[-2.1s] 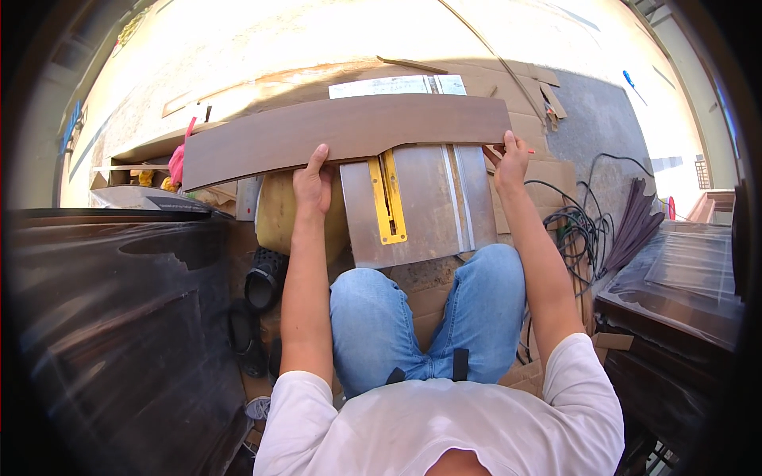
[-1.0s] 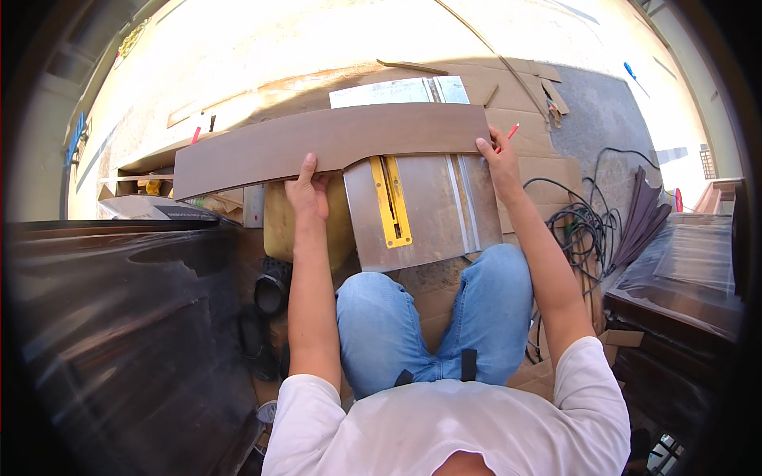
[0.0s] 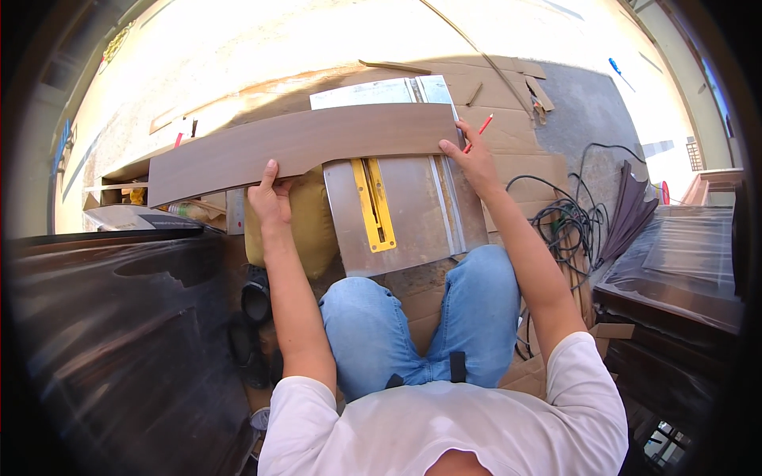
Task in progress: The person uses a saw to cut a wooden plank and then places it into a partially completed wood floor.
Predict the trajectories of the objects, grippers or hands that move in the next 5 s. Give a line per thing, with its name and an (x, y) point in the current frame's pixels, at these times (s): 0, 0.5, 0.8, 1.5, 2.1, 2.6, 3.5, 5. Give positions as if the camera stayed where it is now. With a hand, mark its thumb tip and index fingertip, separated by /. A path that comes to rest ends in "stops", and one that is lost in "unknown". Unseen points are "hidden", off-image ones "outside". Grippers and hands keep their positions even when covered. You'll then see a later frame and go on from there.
brown wooden plank with a notch: (305, 140) (310, 142) (315, 144) (295, 142) (385, 101) (411, 211) (343, 268) (346, 256)
red pencil: (479, 133) (486, 136) (491, 138) (472, 123) (545, 158) (497, 193) (394, 265) (399, 264)
left hand: (272, 162)/(271, 155) (285, 162)/(281, 154) (291, 163)/(287, 154) (265, 162)/(265, 155) (360, 123)/(352, 113) (394, 308)/(386, 271) (328, 310)/(326, 292) (335, 300)/(322, 286)
right hand: (442, 143)/(454, 122) (455, 141)/(459, 124) (461, 143)/(463, 125) (432, 143)/(449, 120) (568, 157)/(538, 137) (432, 232)/(425, 207) (366, 300)/(372, 282) (379, 303)/(387, 258)

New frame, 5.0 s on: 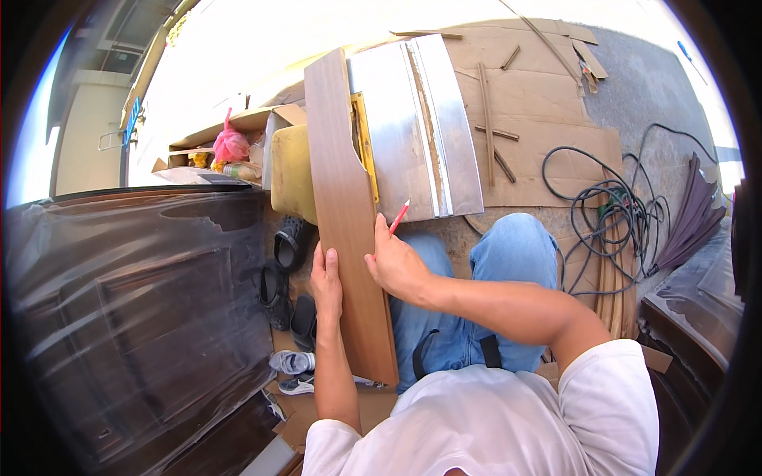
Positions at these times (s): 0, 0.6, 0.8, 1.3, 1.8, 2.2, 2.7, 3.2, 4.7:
brown wooden plank with a notch: (346, 211) (346, 212) (345, 212) (345, 216) (346, 220) (345, 216) (345, 222) (345, 222) (345, 237)
red pencil: (395, 223) (395, 222) (396, 222) (395, 230) (395, 235) (394, 228) (393, 238) (396, 236) (400, 245)
right hand: (369, 259)/(384, 216) (369, 257)/(384, 215) (369, 258)/(384, 216) (369, 264)/(384, 222) (369, 270)/(383, 229) (367, 264)/(381, 224) (367, 272)/(382, 231) (369, 273)/(383, 232) (370, 268)/(383, 255)

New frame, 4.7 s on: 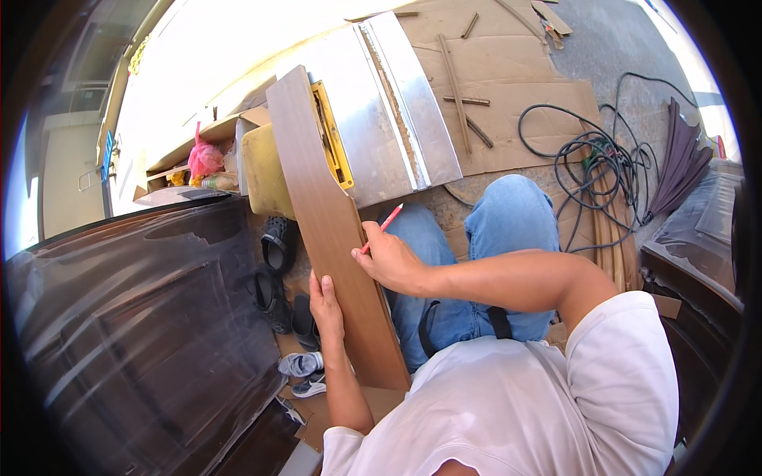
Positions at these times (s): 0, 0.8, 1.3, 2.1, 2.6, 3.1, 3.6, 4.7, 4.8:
brown wooden plank with a notch: (327, 227) (333, 238) (338, 246) (336, 251) (338, 255) (341, 260) (343, 266) (343, 276) (343, 275)
red pencil: (383, 226) (385, 235) (388, 244) (384, 238) (386, 244) (388, 252) (391, 258) (390, 271) (390, 271)
left hand: (325, 276)/(320, 263) (331, 289)/(324, 277) (334, 298)/(330, 286) (335, 303)/(330, 291) (338, 309)/(331, 297) (341, 315)/(334, 303) (344, 322)/(336, 309) (343, 332)/(335, 318) (343, 332)/(335, 318)
right hand: (357, 254)/(369, 239) (360, 261)/(374, 252) (365, 273)/(379, 262) (358, 257)/(374, 252) (360, 267)/(377, 260) (364, 274)/(380, 266) (366, 281)/(382, 273) (366, 297)/(384, 288) (365, 297)/(383, 288)

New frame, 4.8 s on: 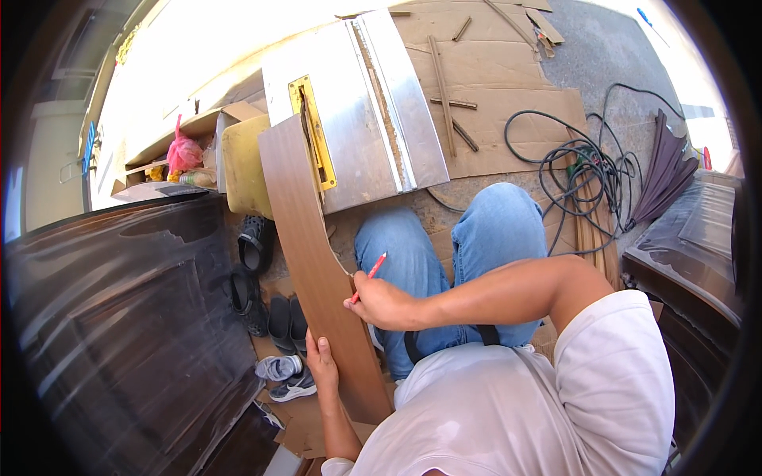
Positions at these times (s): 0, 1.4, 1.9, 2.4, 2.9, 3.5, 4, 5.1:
brown wooden plank with a notch: (321, 278) (300, 211) (300, 206) (301, 213) (302, 215) (302, 220) (303, 221) (306, 237)
red pencil: (370, 275) (353, 220) (352, 217) (356, 220) (356, 220) (356, 229) (357, 233) (365, 252)
left hand: (322, 337)/(313, 322) (289, 253)/(291, 241) unknown
right hand: (345, 302)/(363, 292) (324, 232)/(334, 218) (324, 226)/(334, 212) (331, 231)/(339, 220) (331, 233)/(339, 224) (330, 245)/(340, 234) (331, 250)/(340, 237) (341, 273)/(349, 256)

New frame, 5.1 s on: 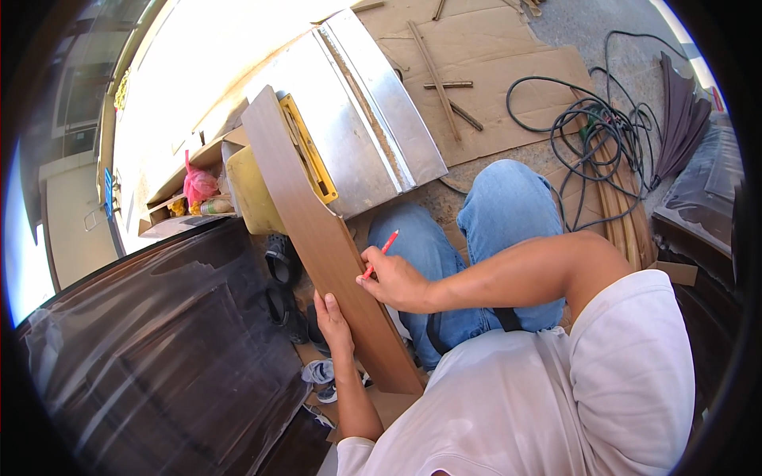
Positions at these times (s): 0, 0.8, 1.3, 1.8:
brown wooden plank with a notch: (324, 248) (329, 260) (332, 265) (335, 272)
red pencil: (381, 253) (387, 268) stops
left hand: (327, 295)/(323, 283) (336, 309)/(331, 298) (340, 316)/(336, 303) (345, 323)/(339, 310)
right hand: (360, 278)/(367, 260) (368, 295)/(376, 278) (360, 283)/(374, 274) (362, 286)/(378, 277)

